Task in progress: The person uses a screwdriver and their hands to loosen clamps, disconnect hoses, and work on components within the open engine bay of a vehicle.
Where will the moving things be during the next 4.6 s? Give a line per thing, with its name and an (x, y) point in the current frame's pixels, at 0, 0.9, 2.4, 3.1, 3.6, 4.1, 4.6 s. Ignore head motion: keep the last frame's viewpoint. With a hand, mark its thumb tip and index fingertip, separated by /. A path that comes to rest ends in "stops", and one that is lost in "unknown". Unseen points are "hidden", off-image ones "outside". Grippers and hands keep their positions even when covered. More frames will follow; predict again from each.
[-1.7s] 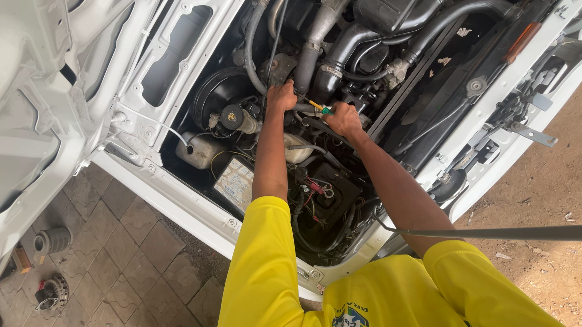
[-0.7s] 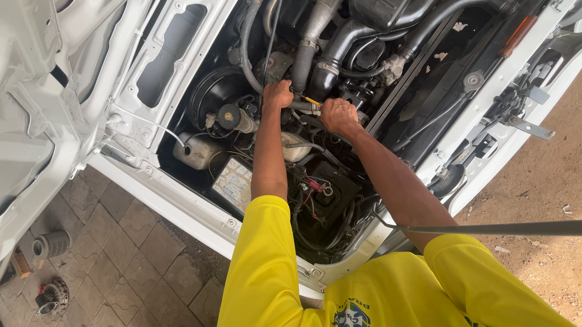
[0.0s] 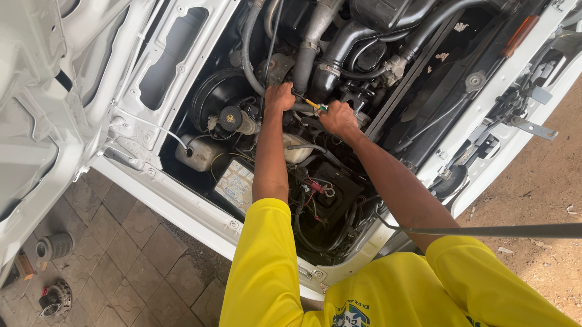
green-handled screwdriver: (323, 108) (324, 107) (365, 137) (472, 240) (517, 271) outside outside
yellow-sleeved screwdriver shaft: (310, 102) (309, 100) (343, 115) (460, 210) (495, 238) outside outside
left hand: (286, 97)/(291, 86) (286, 97)/(291, 86) (289, 98)/(287, 81) (361, 204)/(380, 191) (421, 232)/(426, 239) (439, 219)/(451, 217) (442, 233)/(455, 229)
right hand: (318, 112)/(328, 114) (323, 113)/(331, 109) (359, 140)/(367, 136) (464, 240)/(469, 236) (511, 272)/(509, 267) outside outside

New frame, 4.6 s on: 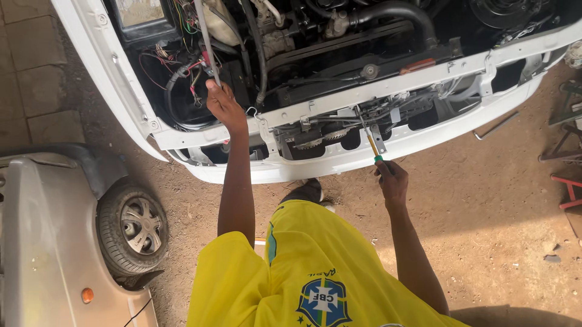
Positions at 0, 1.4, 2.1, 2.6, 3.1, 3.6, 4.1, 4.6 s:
green-handled screwdriver: (380, 163) (395, 106) (407, 110) (399, 104) (380, 67) (361, 29) (328, 26) (316, 31)
yellow-sleeved screwdriver shaft: (368, 134) (378, 90) (388, 92) (380, 88) (355, 62) (338, 25) (322, 29) (312, 34)
left hand: (208, 83)/(225, 96) (502, 72)/(526, 47) (540, 2)/outside (494, 59)/(516, 36) outside (334, 61)/(319, 52) (334, 72)/(326, 68) (334, 69)/(326, 68)
right hand: (378, 162)/(376, 164) (396, 109)/(394, 115) (409, 112)/(406, 117) (399, 105)/(398, 112) (391, 85)/(392, 91) (360, 33)/(366, 28) (335, 29)/(335, 22) (323, 34)/(322, 27)

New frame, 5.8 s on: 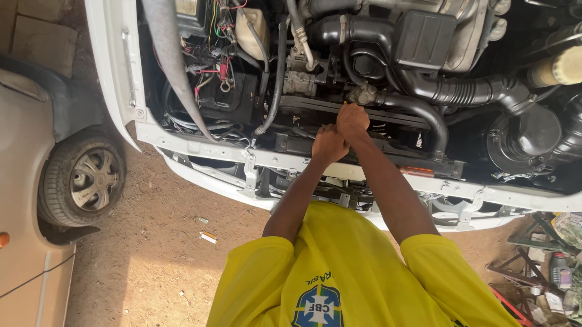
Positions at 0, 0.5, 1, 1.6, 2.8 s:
green-handled screwdriver: hidden hidden hidden (385, 174) (436, 214)
yellow-sleeved screwdriver shaft: hidden (348, 105) (357, 121) (372, 148) (398, 172)
left hand: (346, 140)/(340, 138) (346, 141)/(339, 139) (347, 142)/(341, 139) (347, 139)/(342, 136) (384, 176)/(407, 170)
right hand: (346, 122)/(350, 121) (354, 121)/(357, 118) (350, 117)/(355, 119) (380, 172)/(384, 170) (425, 210)/(436, 201)

